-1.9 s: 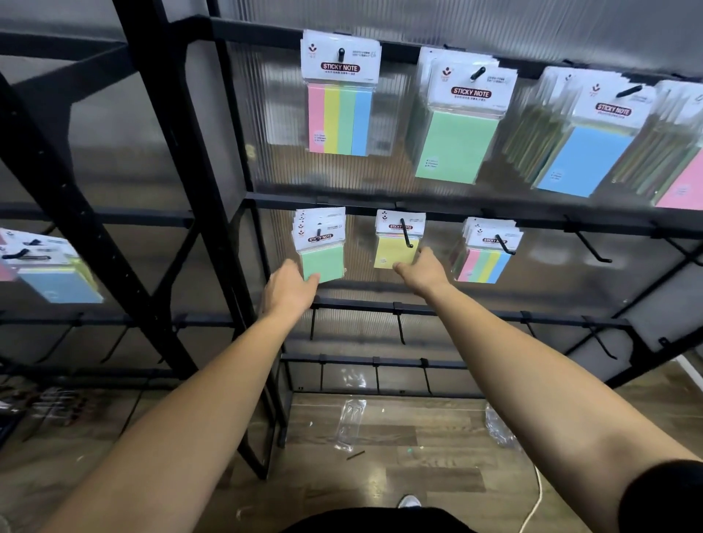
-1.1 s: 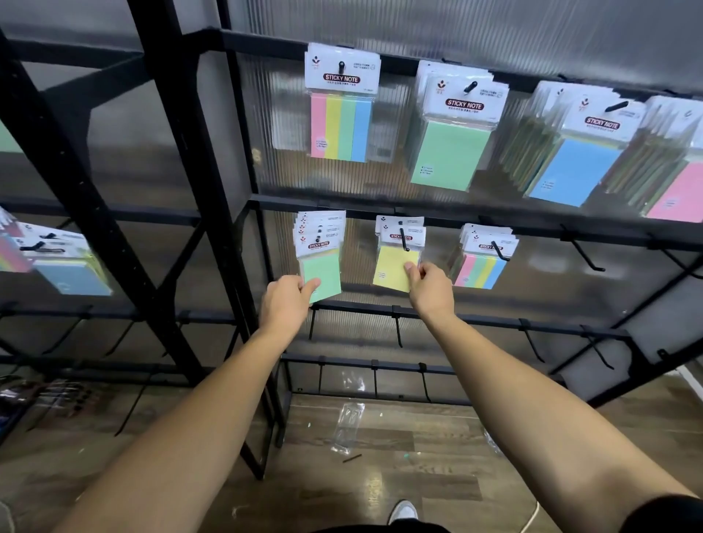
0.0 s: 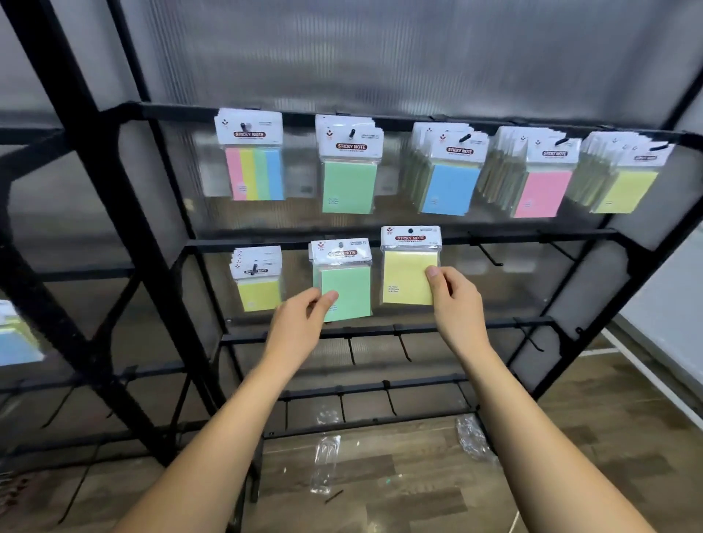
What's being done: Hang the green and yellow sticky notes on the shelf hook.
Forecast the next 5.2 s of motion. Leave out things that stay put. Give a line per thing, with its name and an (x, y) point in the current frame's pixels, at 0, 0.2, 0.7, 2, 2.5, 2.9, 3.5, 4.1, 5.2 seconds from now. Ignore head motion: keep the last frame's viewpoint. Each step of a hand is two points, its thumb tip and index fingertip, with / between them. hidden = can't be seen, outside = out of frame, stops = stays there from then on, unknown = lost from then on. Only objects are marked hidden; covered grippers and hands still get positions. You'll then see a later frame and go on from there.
green sticky note pack: (344, 280) (402, 269) (525, 243) (555, 216) (556, 215) (552, 215) (508, 243) (393, 239) (369, 145)
pale yellow sticky note pack: (410, 266) (475, 261) (615, 234) (649, 179) (645, 182) (634, 180) stops
left hand: (334, 292)/(318, 321) (402, 281)/(387, 306) (546, 247)/(526, 271) (585, 219)/(569, 242) (588, 218)/(570, 240) (583, 221)/(575, 242) (537, 251)/(523, 272) (399, 250)/(397, 273) (312, 239)/(304, 257)
right hand: (432, 269)/(425, 289) (497, 264)/(488, 284) (640, 239)/(619, 251) (671, 185)/(662, 203) (681, 182)/(655, 207) (649, 194)/(648, 216) (553, 250)/(551, 270) (426, 244)/(427, 257) (380, 147)/(378, 174)

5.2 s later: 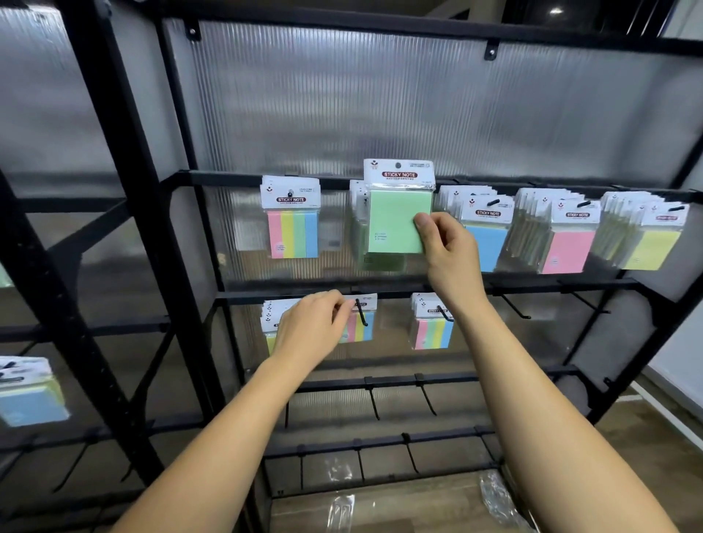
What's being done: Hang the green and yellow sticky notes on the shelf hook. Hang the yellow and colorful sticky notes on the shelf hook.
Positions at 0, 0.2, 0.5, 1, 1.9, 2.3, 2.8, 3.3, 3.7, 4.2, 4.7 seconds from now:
green sticky note pack: (399, 207) (394, 218) (394, 230) (389, 234) stops
yellow sticky note pack: (271, 333) (271, 333) (271, 333) (271, 333) (271, 333) (271, 333) (271, 333) (271, 333) (288, 339) (291, 347) (294, 356)
green-pink-yellow-blue striped sticky note pack: (358, 319) (358, 319) (358, 319) (358, 319) (358, 319) (358, 319) (358, 319) (358, 319) (356, 317) (357, 326) (357, 347)
left hand: (348, 298)/(341, 316) (347, 296)/(339, 312) (347, 298)/(337, 313) (345, 306)/(335, 320) (336, 315)/(328, 329) (334, 317)/(326, 330) (309, 351)/(301, 364) (288, 351)/(269, 355) (292, 344)/(263, 345) (288, 352)/(271, 369) (283, 365)/(269, 390)
right hand: (420, 216)/(416, 239) (415, 226)/(413, 249) (413, 237)/(410, 259) (408, 241)/(416, 268) (412, 241)/(419, 271) (406, 243)/(413, 275) (372, 336)/(371, 352) (364, 338)/(374, 352) (352, 328)/(372, 338) (363, 332)/(376, 347) (369, 343)/(376, 366)

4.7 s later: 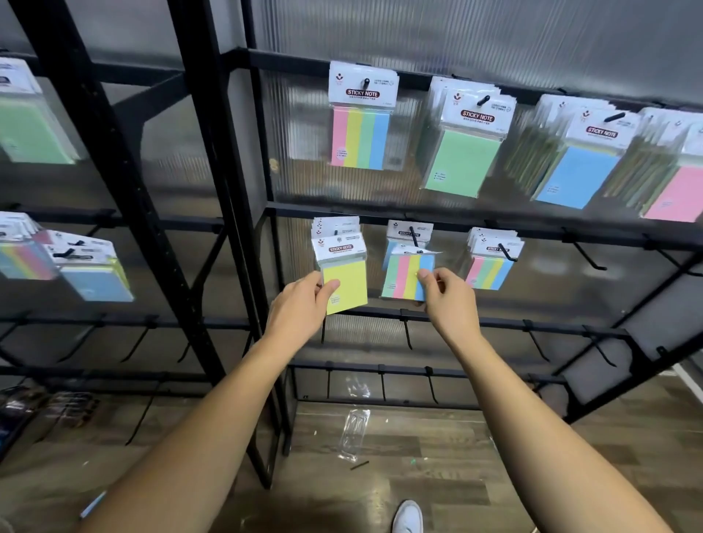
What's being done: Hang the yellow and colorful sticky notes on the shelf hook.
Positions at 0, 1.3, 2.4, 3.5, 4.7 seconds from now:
yellow sticky note pack: (343, 274) (319, 196) (347, 237) outside outside
green-pink-yellow-blue striped sticky note pack: (409, 274) (365, 128) (357, 126) stops
left hand: (334, 279)/(318, 301) (317, 217)/(305, 238) (340, 247)/(326, 268) (662, 263)/(630, 272) outside
right hand: (424, 271)/(427, 295) (387, 136)/(385, 164) (396, 223)/(390, 243) outside outside

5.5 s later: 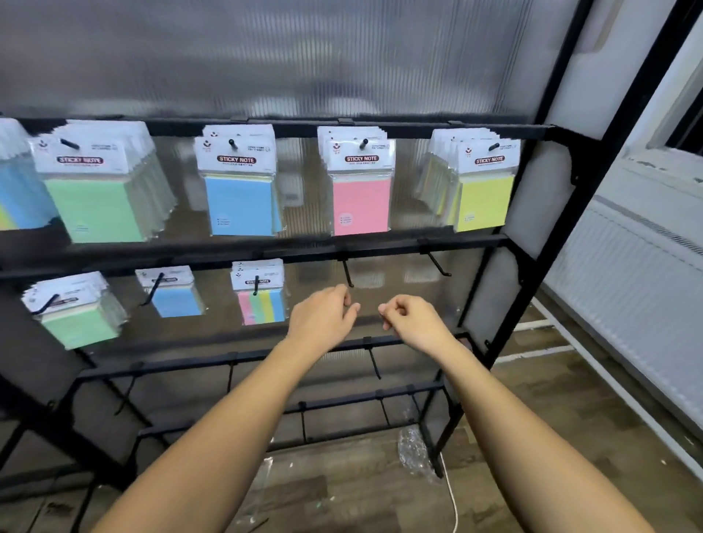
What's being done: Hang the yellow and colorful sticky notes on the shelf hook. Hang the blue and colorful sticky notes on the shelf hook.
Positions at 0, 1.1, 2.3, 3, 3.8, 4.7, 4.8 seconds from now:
pink-green-yellow-blue striped sticky note pack: (260, 296) (260, 296) (238, 313) (143, 330) outside outside outside
blue sticky note pack: (171, 292) (171, 292) (165, 306) (104, 341) outside outside outside
left hand: (357, 300)/(348, 303) (207, 322)/(200, 325) (153, 314)/(147, 334) (80, 348)/(65, 374) outside outside outside
right hand: (381, 305)/(382, 321) (256, 309)/(284, 302) (256, 312)/(256, 336) (166, 324)/(182, 358) outside outside outside/(0, 229)

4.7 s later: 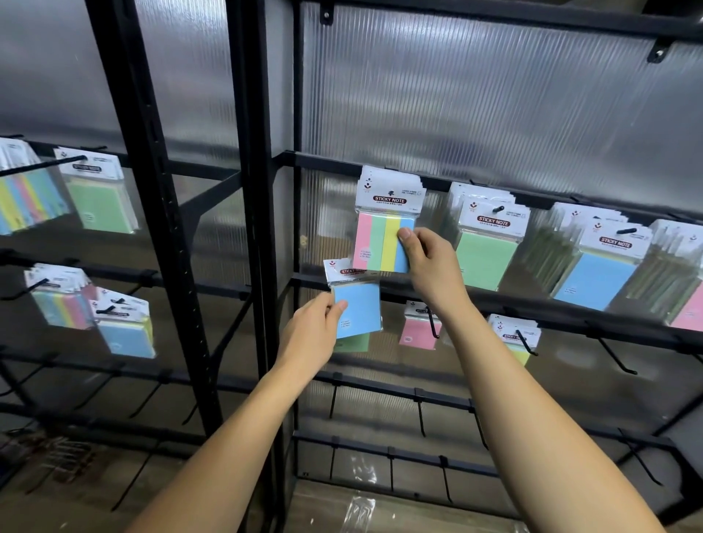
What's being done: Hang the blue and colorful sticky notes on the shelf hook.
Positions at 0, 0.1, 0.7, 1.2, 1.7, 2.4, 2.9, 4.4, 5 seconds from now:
blue sticky note pack: (355, 299) (355, 298) (357, 296) (357, 295) (356, 294) (358, 301) (379, 323) (633, 278) (602, 268)
left hand: (340, 301)/(336, 320) (340, 299)/(336, 318) (342, 297)/(338, 315) (343, 296)/(337, 314) (341, 295)/(338, 312) (344, 304)/(341, 318) (364, 327)/(361, 347) (568, 346)/(553, 352) (557, 349)/(545, 357)
right hand: (403, 227)/(407, 258) (403, 229)/(408, 259) (403, 226)/(408, 257) (404, 228)/(407, 258) (407, 222)/(409, 253) (403, 217)/(406, 248) (421, 295)/(419, 317) (670, 286)/(679, 320) (641, 272)/(635, 303)

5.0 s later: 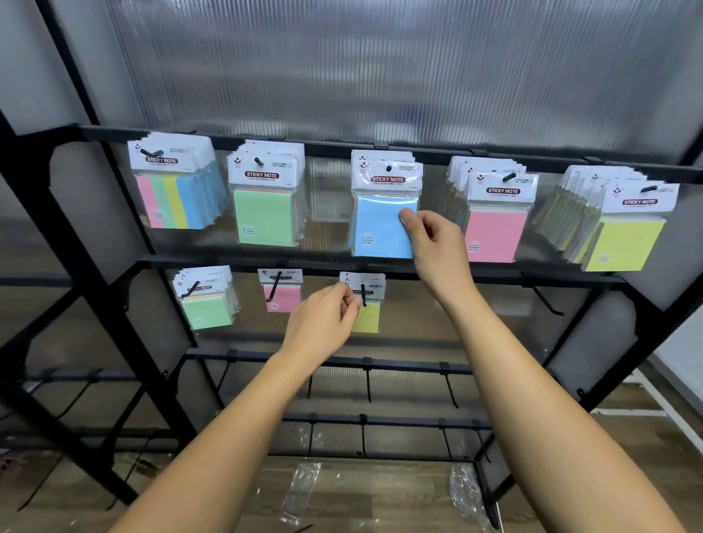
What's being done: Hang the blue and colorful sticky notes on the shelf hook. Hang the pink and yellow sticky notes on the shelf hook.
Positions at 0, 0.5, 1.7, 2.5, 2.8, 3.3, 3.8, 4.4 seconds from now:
pink sticky note pack: (282, 291) (282, 291) (282, 291) (286, 291) (288, 299) (277, 321) (281, 344) (410, 302)
yellow sticky note pack: (364, 307) (364, 307) (364, 307) (358, 309) (355, 314) (343, 334) (354, 365) (490, 345)
left hand: (357, 297)/(351, 305) (360, 298)/(352, 306) (313, 325)/(300, 324) (283, 313)/(270, 303) (282, 309)/(272, 310) (265, 328)/(260, 346) (261, 354)/(249, 374) (385, 309)/(383, 327)
right hand: (405, 209)/(413, 242) (404, 213)/(414, 250) (361, 316)/(382, 332) (359, 317)/(377, 327) (363, 317)/(372, 329) (362, 333)/(365, 360) (372, 372)/(371, 400) (513, 357)/(504, 381)

